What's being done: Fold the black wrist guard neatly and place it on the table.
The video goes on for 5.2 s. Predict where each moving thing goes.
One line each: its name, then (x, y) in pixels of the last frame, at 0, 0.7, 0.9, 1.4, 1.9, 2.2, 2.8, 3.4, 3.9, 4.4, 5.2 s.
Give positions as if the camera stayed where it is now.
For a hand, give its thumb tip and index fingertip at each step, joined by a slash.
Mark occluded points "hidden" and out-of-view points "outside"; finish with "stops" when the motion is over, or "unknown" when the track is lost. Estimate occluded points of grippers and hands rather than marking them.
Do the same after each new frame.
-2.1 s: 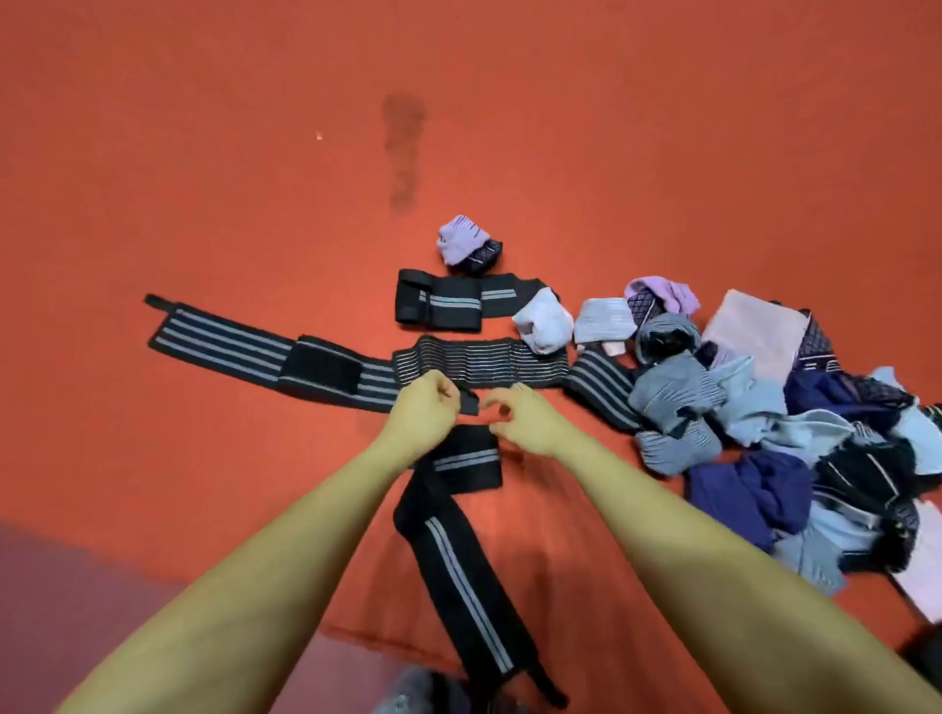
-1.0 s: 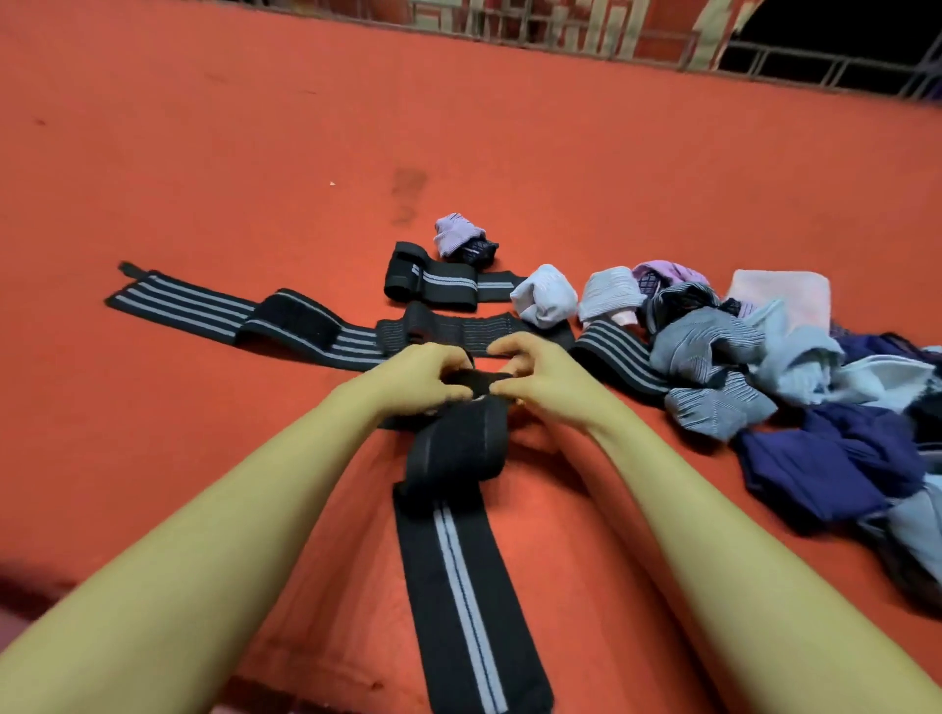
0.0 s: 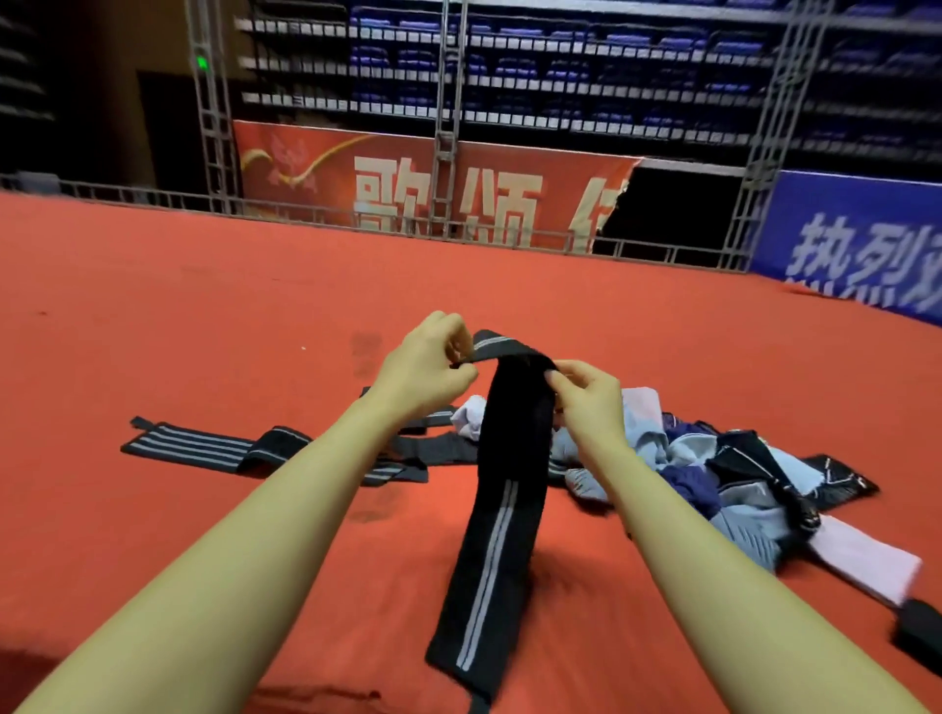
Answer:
black wrist wrap with two grey stripes: (508, 478) (535, 408) (521, 426) (540, 405) (560, 414) (585, 398) (560, 441) (550, 430) (514, 465) (424, 525) (414, 531)
left hand: (468, 366)/(471, 358) (520, 331)/(521, 335) (502, 345)/(495, 358) (518, 406)/(511, 415) (524, 405)/(522, 376) (563, 397)/(555, 372) (544, 369)/(537, 350) (548, 378)/(529, 390) (499, 420)/(475, 424) (413, 489)/(404, 465) (360, 461)/(360, 442)
right hand: (546, 376)/(537, 372) (555, 383)/(559, 351) (546, 405)/(552, 401) (571, 337)/(575, 321) (599, 349)/(590, 330) (603, 348)/(600, 318) (559, 396)/(564, 392) (558, 369)/(564, 368) (519, 441)/(529, 423) (430, 500)/(449, 469) (401, 450)/(390, 445)

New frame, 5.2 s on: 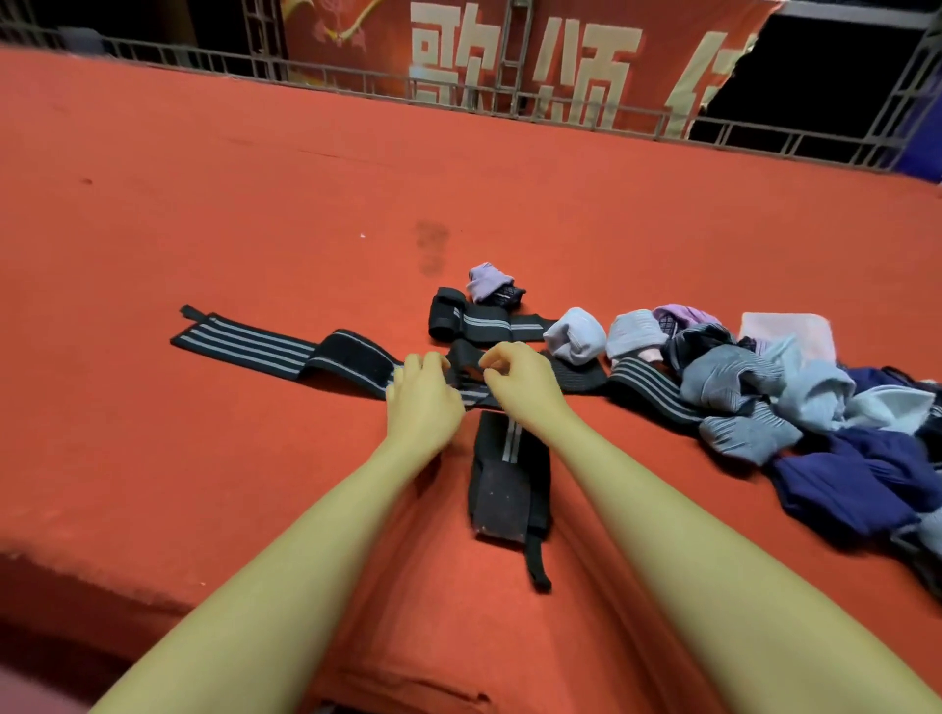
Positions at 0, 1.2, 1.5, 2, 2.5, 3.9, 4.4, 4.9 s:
black wrist wrap with four grey stripes: (346, 362) (431, 313) (496, 329) (613, 279) hidden (837, 346) (783, 373) (781, 552)
black band with thin pinstripes: (468, 358) (468, 358) (468, 358) (584, 401) (669, 543) (685, 485) (731, 479) (750, 485)
left hand: (441, 385)/(439, 362) (428, 331)/(434, 299) (466, 284)/(455, 274) (503, 188)/(495, 184) (789, 11)/(708, 24) (687, 302)/(658, 256) (583, 331)/(634, 248) (694, 402)/(683, 390)
right hand: (490, 376)/(476, 368) (458, 288)/(479, 293) (494, 283)/(502, 286) (574, 248)/(571, 255) (827, 4)/outside (677, 358)/(669, 347) (697, 363)/(724, 379) (727, 405)/(714, 393)

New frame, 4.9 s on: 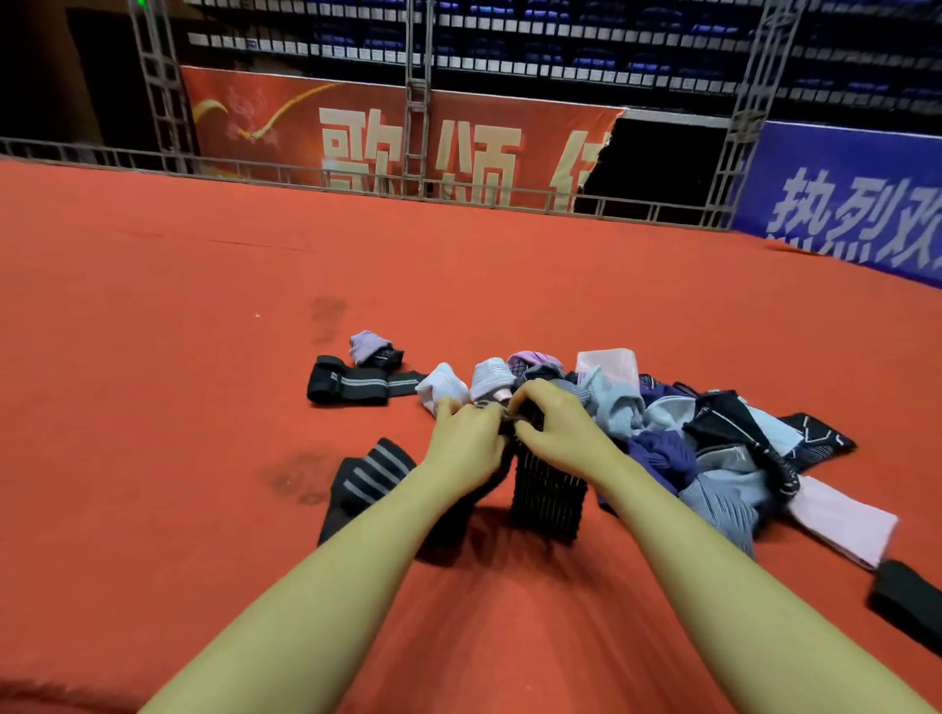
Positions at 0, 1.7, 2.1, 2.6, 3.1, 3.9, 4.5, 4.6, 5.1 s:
black wrist wrap with four grey stripes: (464, 508) (415, 455) (451, 377) (466, 374) (473, 387) (502, 386) (438, 403) (431, 420) (370, 501)
black band with thin pinstripes: (549, 486) (522, 516) stops
left hand: (499, 425)/(496, 418) (410, 363)/(399, 357) (451, 297)/(445, 303) (474, 251)/(469, 251) (469, 297)/(464, 282) (507, 334)/(474, 320) (431, 359)/(412, 358) (421, 375)/(397, 363) (368, 460)/(347, 453)
right hand: (521, 425)/(513, 416) (453, 438)/(455, 438) (495, 276)/(490, 279) (514, 235)/(474, 258) (470, 327)/(467, 319) (516, 297)/(530, 328) (449, 362)/(457, 352) (437, 382)/(452, 378) (382, 469)/(406, 468)

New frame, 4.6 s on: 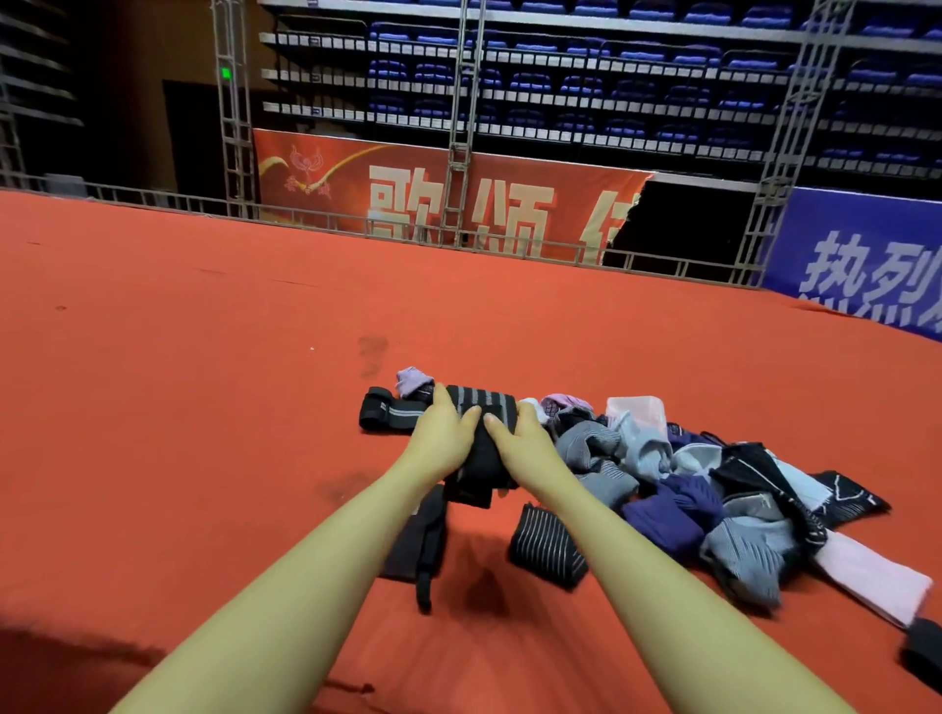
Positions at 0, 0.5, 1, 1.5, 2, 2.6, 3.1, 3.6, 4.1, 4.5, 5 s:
black wrist wrap with four grey stripes: (480, 445) (415, 519) (410, 533) (416, 524) stops
black wrist wrap with two grey stripes: (390, 412) (390, 412) (390, 412) (390, 412) (393, 400) (405, 370) (428, 341) (439, 354) (505, 375) (521, 364) (522, 354)
left hand: (472, 406)/(450, 395) (416, 482)/(396, 475) (407, 486)/(391, 469) (397, 443)/(387, 435) (390, 433)/(389, 416) (397, 380)/(393, 359) (423, 315)/(419, 310) (398, 324)/(396, 324) (491, 331)/(467, 356) (509, 289)/(506, 297) (485, 299)/(474, 324)
right hand: (487, 413)/(498, 411) (428, 490)/(448, 492) (422, 500)/(419, 482) (422, 446)/(411, 445) (415, 433)/(417, 408) (438, 355)/(425, 353) (453, 335)/(451, 325) (495, 345)/(481, 343) (530, 311)/(518, 294) (554, 279)/(551, 266) (553, 290)/(543, 275)

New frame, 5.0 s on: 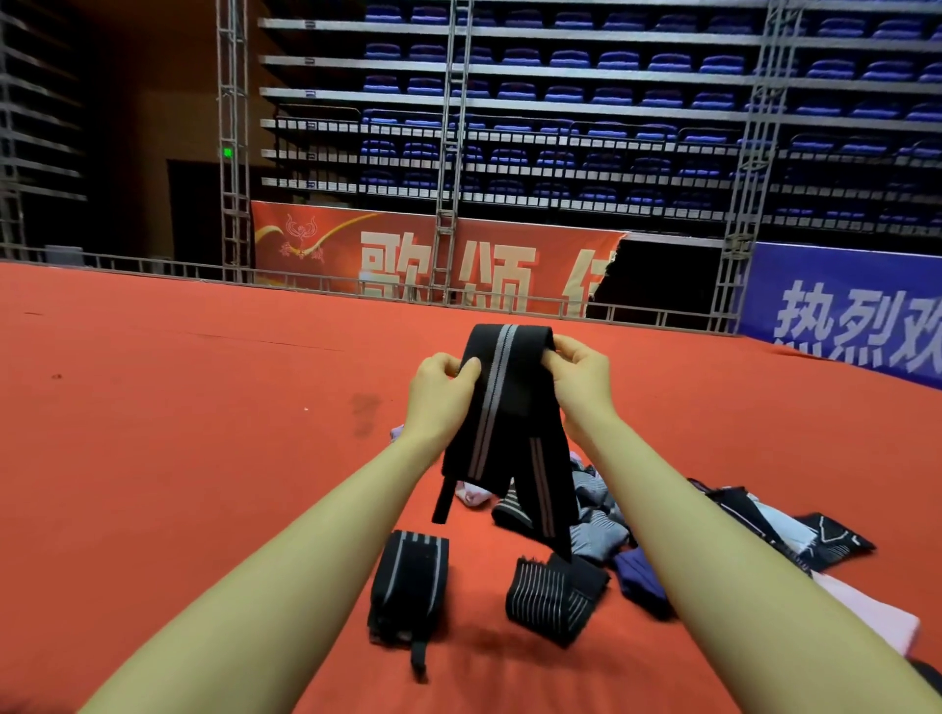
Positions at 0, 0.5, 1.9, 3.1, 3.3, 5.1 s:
black wrist wrap with two grey stripes: (508, 412) (516, 422) (524, 441) (500, 462) (463, 463) (346, 564)
left hand: (474, 361)/(465, 384) (492, 395)/(475, 402) (495, 387)/(502, 370) (493, 411)/(474, 409) (458, 432)/(442, 413) (481, 546)/(484, 536)
right hand: (535, 352)/(524, 339) (535, 335)/(534, 320) (528, 412)/(529, 407) (504, 435)/(518, 420) (478, 438)/(493, 423) (517, 564)/(539, 547)

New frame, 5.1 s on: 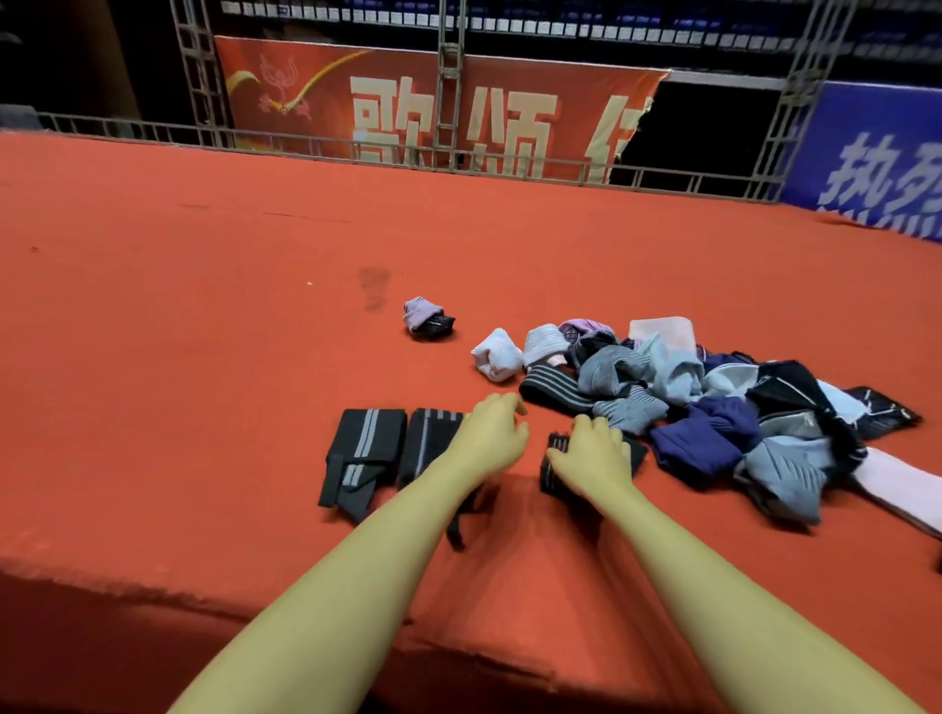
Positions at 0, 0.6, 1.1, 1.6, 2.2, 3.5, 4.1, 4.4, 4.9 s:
black band with thin pinstripes: (589, 465) (589, 419) (570, 381) (585, 347) (564, 382) (568, 335) (595, 342) (572, 341) (583, 357)
left hand: (519, 423)/(521, 412) (566, 427)/(563, 412) (540, 300)/(559, 288) (588, 346)/(567, 311) (533, 331)/(544, 332) (531, 304)/(525, 313) (530, 357)/(529, 354) (528, 363)/(536, 327) (537, 366)/(583, 356)
right hand: (556, 440)/(579, 423) (593, 393)/(598, 388) (587, 380)/(577, 374) (592, 315)/(584, 313) (578, 347)/(594, 326) (622, 333)/(611, 313) (670, 262)/(655, 243) (674, 237)/(662, 216) (684, 254)/(672, 234)

